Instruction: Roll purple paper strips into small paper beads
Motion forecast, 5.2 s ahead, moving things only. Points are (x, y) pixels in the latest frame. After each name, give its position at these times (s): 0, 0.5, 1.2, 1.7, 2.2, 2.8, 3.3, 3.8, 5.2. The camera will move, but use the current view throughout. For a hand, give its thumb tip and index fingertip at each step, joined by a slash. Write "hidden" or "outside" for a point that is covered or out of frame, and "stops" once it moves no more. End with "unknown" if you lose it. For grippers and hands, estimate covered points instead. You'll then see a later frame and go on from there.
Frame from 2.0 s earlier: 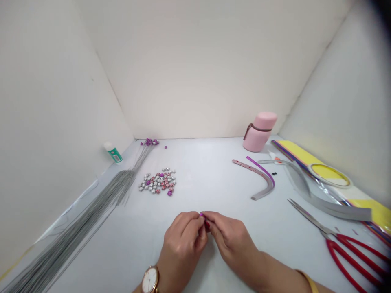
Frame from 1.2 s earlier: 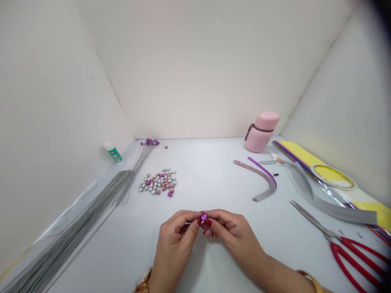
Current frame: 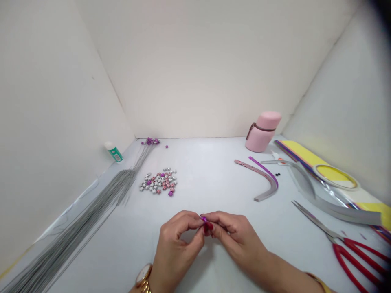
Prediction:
left hand: (202, 228)/(208, 229) (202, 227)/(209, 222) (200, 227)/(208, 227) (200, 224)/(210, 219) (204, 227)/(210, 219) (200, 224)/(207, 217) (202, 227)/(207, 225) (202, 228)/(209, 226) (201, 225)/(206, 221)
right hand: (210, 224)/(198, 222) (210, 224)/(198, 218) (213, 228)/(198, 222) (209, 219)/(200, 216) (209, 218)/(202, 215) (209, 219)/(201, 217) (211, 224)/(200, 220) (211, 223)/(201, 219) (211, 223)/(200, 217)

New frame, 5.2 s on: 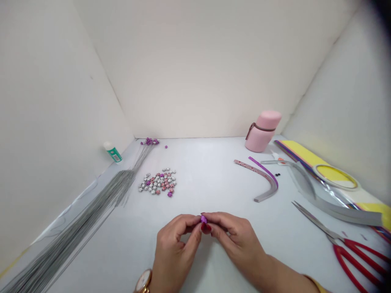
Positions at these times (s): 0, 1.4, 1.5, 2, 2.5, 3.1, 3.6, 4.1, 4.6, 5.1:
left hand: (199, 227)/(205, 222) (202, 221)/(205, 220) (202, 222)/(207, 219) (200, 228)/(206, 222) (200, 227)/(204, 227) (200, 225)/(208, 219) (200, 228)/(207, 221) (199, 228)/(206, 226) (200, 228)/(204, 232) (204, 216)/(209, 229)
right hand: (210, 225)/(199, 218) (210, 221)/(199, 214) (211, 221)/(199, 217) (210, 224)/(200, 220) (212, 227)/(198, 223) (211, 221)/(200, 218) (211, 222)/(203, 220) (212, 225)/(198, 221) (213, 227)/(199, 222) (207, 218)/(203, 229)

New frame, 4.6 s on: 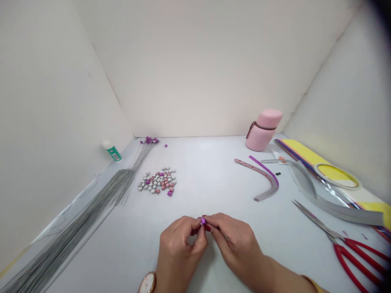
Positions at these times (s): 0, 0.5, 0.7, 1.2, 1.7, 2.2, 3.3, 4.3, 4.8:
small purple paper bead: (203, 221) (204, 217) (204, 217) (203, 217) (203, 218) (204, 216) (202, 223) (184, 202) hidden
left hand: (200, 227)/(204, 231) (204, 216)/(209, 229) (202, 215)/(207, 231) (205, 219)/(208, 220) (201, 222)/(205, 220) (203, 223)/(206, 218) (200, 228)/(204, 232) (185, 209)/(186, 198) (193, 216)/(192, 207)
right hand: (213, 227)/(199, 221) (208, 217)/(203, 229) (207, 217)/(205, 231) (208, 216)/(198, 214) (211, 220)/(200, 215) (211, 218)/(203, 218) (212, 227)/(198, 225) (207, 214)/(201, 228) (239, 181)/(234, 177)

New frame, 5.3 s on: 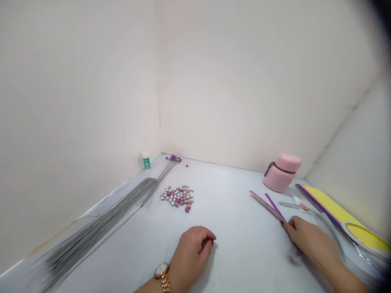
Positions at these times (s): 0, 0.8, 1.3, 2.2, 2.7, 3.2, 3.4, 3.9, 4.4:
bundle of paper strips: (283, 222) (219, 235) (218, 246) (222, 250) (277, 218) (277, 215) (269, 214) stops
single purple paper strip: hidden hidden hidden (216, 254) (185, 217) (198, 233) (205, 240) (218, 247) (222, 242)
left hand: (210, 241)/(219, 242) (214, 239)/(221, 245) (214, 238)/(220, 246) (217, 238)/(212, 246) (183, 207)/(185, 213) (194, 213)/(194, 223) (204, 221)/(204, 231) (193, 204)/(200, 202) (206, 218)/(213, 212)
right hand: (282, 219)/(294, 230) (212, 254)/(220, 257) (214, 247)/(221, 255) (219, 246)/(215, 243) (262, 215)/(265, 216) (259, 220)/(267, 207) (216, 257)/(212, 242) (217, 248)/(219, 256) (220, 243)/(222, 248)

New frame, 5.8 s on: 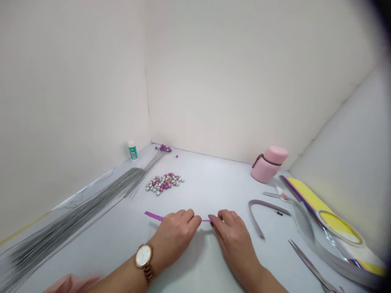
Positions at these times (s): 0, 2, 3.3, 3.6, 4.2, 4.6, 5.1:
single purple paper strip: (203, 220) (172, 217) (205, 222) (208, 225) (204, 218) (197, 220) (199, 217)
left hand: (195, 225)/(198, 224) (204, 241)/(210, 237) (199, 225)/(207, 222) (205, 225)/(211, 226) (204, 218)/(204, 223) (195, 208)/(195, 214) (192, 207)/(192, 213)
right hand: (216, 222)/(208, 221) (199, 250)/(202, 251) (208, 229)/(210, 230) (212, 226)/(212, 226) (207, 229)/(205, 224) (208, 229)/(203, 230) (219, 225)/(214, 227)

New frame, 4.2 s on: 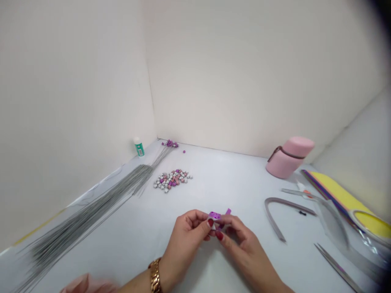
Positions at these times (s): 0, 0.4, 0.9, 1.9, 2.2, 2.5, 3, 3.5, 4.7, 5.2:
single purple paper strip: (216, 217) (208, 220) (210, 217) (218, 229) (224, 236) (231, 227) (226, 220) (226, 220) (232, 219) (226, 217)
left hand: (216, 218)/(215, 223) (205, 207)/(205, 213) (202, 205)/(202, 212) (215, 227)/(217, 237) (216, 232)/(221, 243) (218, 239)/(223, 255) (219, 236)/(224, 255) (217, 233)/(226, 237) (218, 236)/(226, 240) (220, 234)/(225, 247)
right hand: (219, 229)/(217, 224) (220, 231)/(215, 231) (233, 227)/(227, 228) (219, 226)/(216, 222) (226, 221)/(224, 225) (241, 208)/(235, 209) (228, 217)/(225, 229) (224, 219)/(225, 236) (225, 222)/(226, 234) (225, 218)/(226, 235)

